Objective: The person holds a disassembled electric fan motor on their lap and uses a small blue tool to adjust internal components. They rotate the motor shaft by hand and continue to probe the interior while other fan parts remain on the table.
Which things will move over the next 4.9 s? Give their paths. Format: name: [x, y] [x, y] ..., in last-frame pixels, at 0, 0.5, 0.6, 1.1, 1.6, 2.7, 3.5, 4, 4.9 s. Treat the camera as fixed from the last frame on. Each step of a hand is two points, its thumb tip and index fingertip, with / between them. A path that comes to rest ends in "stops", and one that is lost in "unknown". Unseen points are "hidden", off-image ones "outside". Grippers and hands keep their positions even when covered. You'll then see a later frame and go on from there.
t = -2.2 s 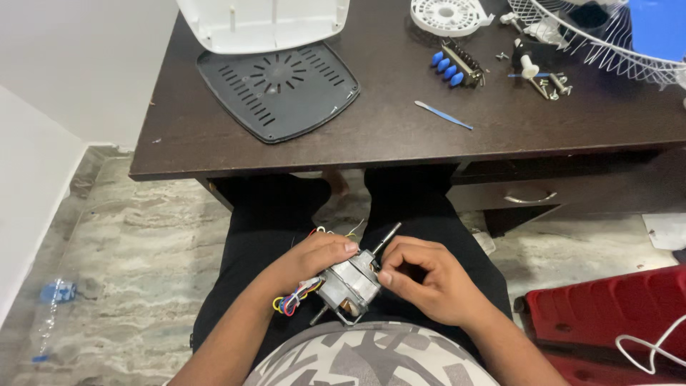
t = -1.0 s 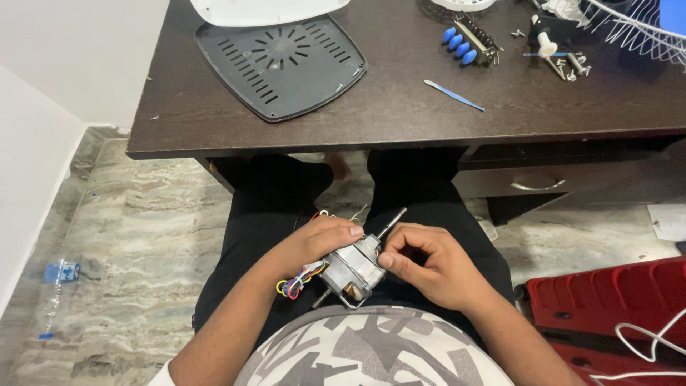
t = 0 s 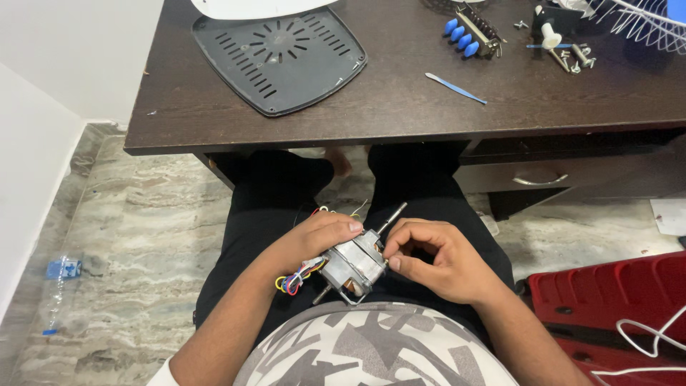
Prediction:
silver electric fan motor: [352, 265] [351, 264] [351, 264] [350, 264] [351, 264] [352, 278] [367, 261] [368, 260] [361, 262]
small thin blue tool: [456, 88] [456, 88] [456, 88] [456, 88] [456, 88] [456, 88] [456, 88] [444, 161] [410, 267]
left hand: [356, 227]/[359, 251] [355, 228]/[358, 251] [354, 228]/[357, 251] [354, 228]/[357, 251] [354, 227]/[357, 251] [361, 297]/[361, 256] [365, 257]/[367, 238] [381, 310]/[365, 207] [367, 306]/[378, 224]
right hand: [392, 264]/[389, 259] [390, 258]/[390, 258] [392, 263]/[390, 260] [390, 263]/[389, 260] [392, 262]/[390, 261] [454, 244]/[472, 206] [480, 138]/[501, 91] [470, 175]/[472, 161] [420, 272]/[430, 250]

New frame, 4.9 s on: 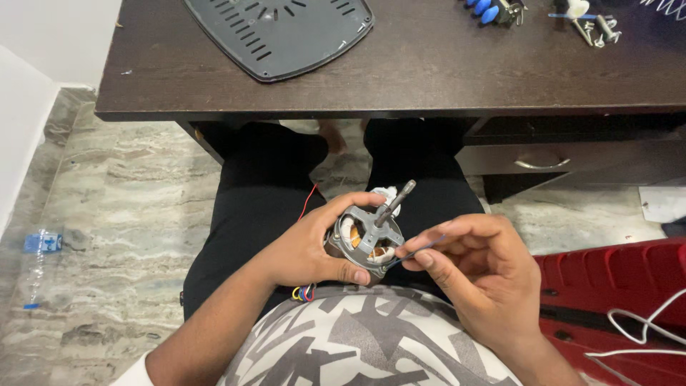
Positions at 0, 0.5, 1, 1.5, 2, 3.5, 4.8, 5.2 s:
silver electric fan motor: [364, 241] [365, 240] [368, 241] [378, 242] [375, 241] [381, 247] [397, 239] [397, 237]
small thin blue tool: [418, 248] [418, 248] [418, 250] [422, 267] [441, 269] [426, 271] [460, 261] [455, 263]
left hand: [371, 288]/[383, 201] [371, 285]/[383, 209] [379, 285]/[385, 210] [390, 282]/[392, 209] [390, 284]/[392, 210] [395, 294]/[397, 220] [414, 290]/[420, 214] [412, 285]/[420, 215]
right hand: [429, 254]/[442, 230] [428, 253]/[441, 230] [427, 249]/[434, 226] [436, 270]/[429, 262] [452, 269]/[447, 261] [431, 276]/[430, 272] [435, 261]/[445, 241] [448, 276]/[445, 254]

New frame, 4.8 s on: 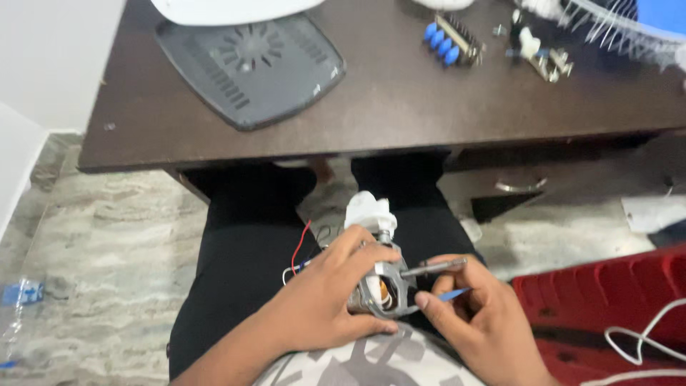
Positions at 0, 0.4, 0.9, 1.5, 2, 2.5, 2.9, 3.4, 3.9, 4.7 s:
silver electric fan motor: [375, 282] [377, 279] [373, 277] [373, 277] [372, 277] [373, 278] [372, 277] [372, 277] [371, 272] [369, 266]
small thin blue tool: [442, 298] [437, 301] [424, 304] [420, 299] [429, 301] [432, 301] [429, 299] [430, 302] [422, 295] [417, 290]
left hand: [395, 334]/[396, 255] [394, 328]/[398, 255] [391, 326]/[396, 253] [389, 326]/[395, 252] [390, 325]/[394, 252] [389, 325]/[393, 253] [390, 324]/[393, 251] [390, 324]/[394, 251] [387, 317]/[390, 246] [386, 310]/[386, 241]
right hand: [418, 300]/[426, 279] [431, 315]/[426, 292] [426, 314]/[423, 300] [416, 308]/[413, 290] [418, 315]/[420, 301] [417, 307]/[424, 298] [421, 310]/[425, 298] [423, 305]/[417, 287] [432, 303]/[427, 288] [431, 297]/[423, 286]

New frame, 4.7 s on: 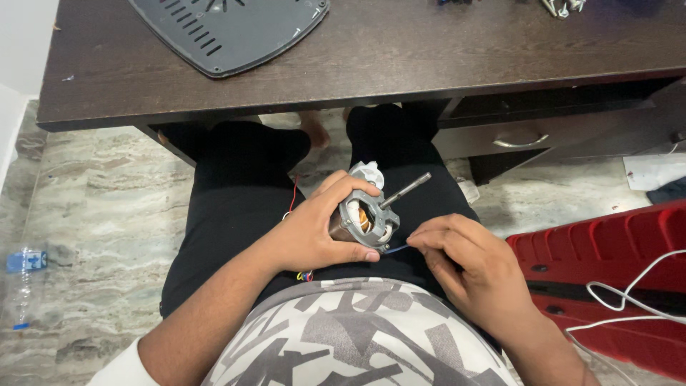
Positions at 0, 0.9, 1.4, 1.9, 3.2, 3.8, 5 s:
small thin blue tool: [409, 246] [414, 239] [415, 245] [416, 242] [418, 246] [408, 250] [427, 255]
left hand: [377, 265]/[379, 197] [379, 268]/[380, 199] [379, 268]/[380, 199] [380, 268]/[381, 200] [378, 270]/[380, 202] [377, 270]/[382, 202] [381, 277]/[389, 212]
right hand: [424, 252]/[415, 241] [424, 243]/[420, 230] [429, 249]/[428, 237] [422, 245]/[421, 235] [407, 242]/[411, 233] [410, 266]/[404, 248] [405, 259]/[407, 260]

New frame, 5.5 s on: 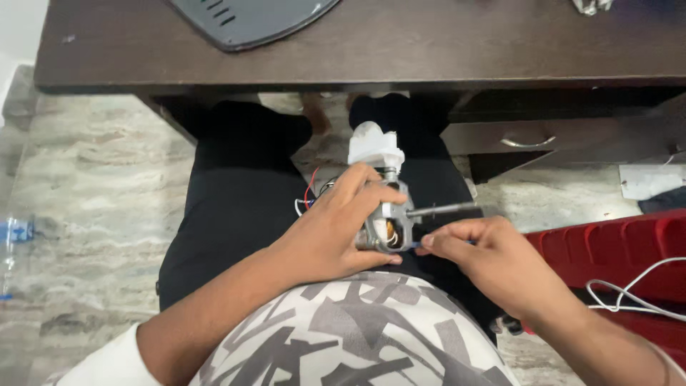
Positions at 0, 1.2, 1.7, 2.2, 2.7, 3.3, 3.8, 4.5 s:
silver electric fan motor: [379, 221] [380, 223] [402, 224] [414, 226] [412, 225] [407, 223] stops
small thin blue tool: [434, 244] hidden [434, 261] [448, 271] [438, 262] [436, 259] hidden hidden
left hand: [399, 269]/[403, 202] [397, 269]/[399, 183] [406, 267]/[441, 192] [417, 253]/[456, 192] [411, 262]/[454, 193] [407, 265]/[446, 190] [410, 255]/[447, 188] [410, 260]/[443, 181]
right hand: [434, 244]/[427, 257] [424, 264]/[416, 243] [447, 272]/[434, 258] [451, 279]/[442, 280] [445, 277]/[440, 267] [444, 279]/[440, 260] [448, 267]/[430, 247] [459, 284]/[435, 242]

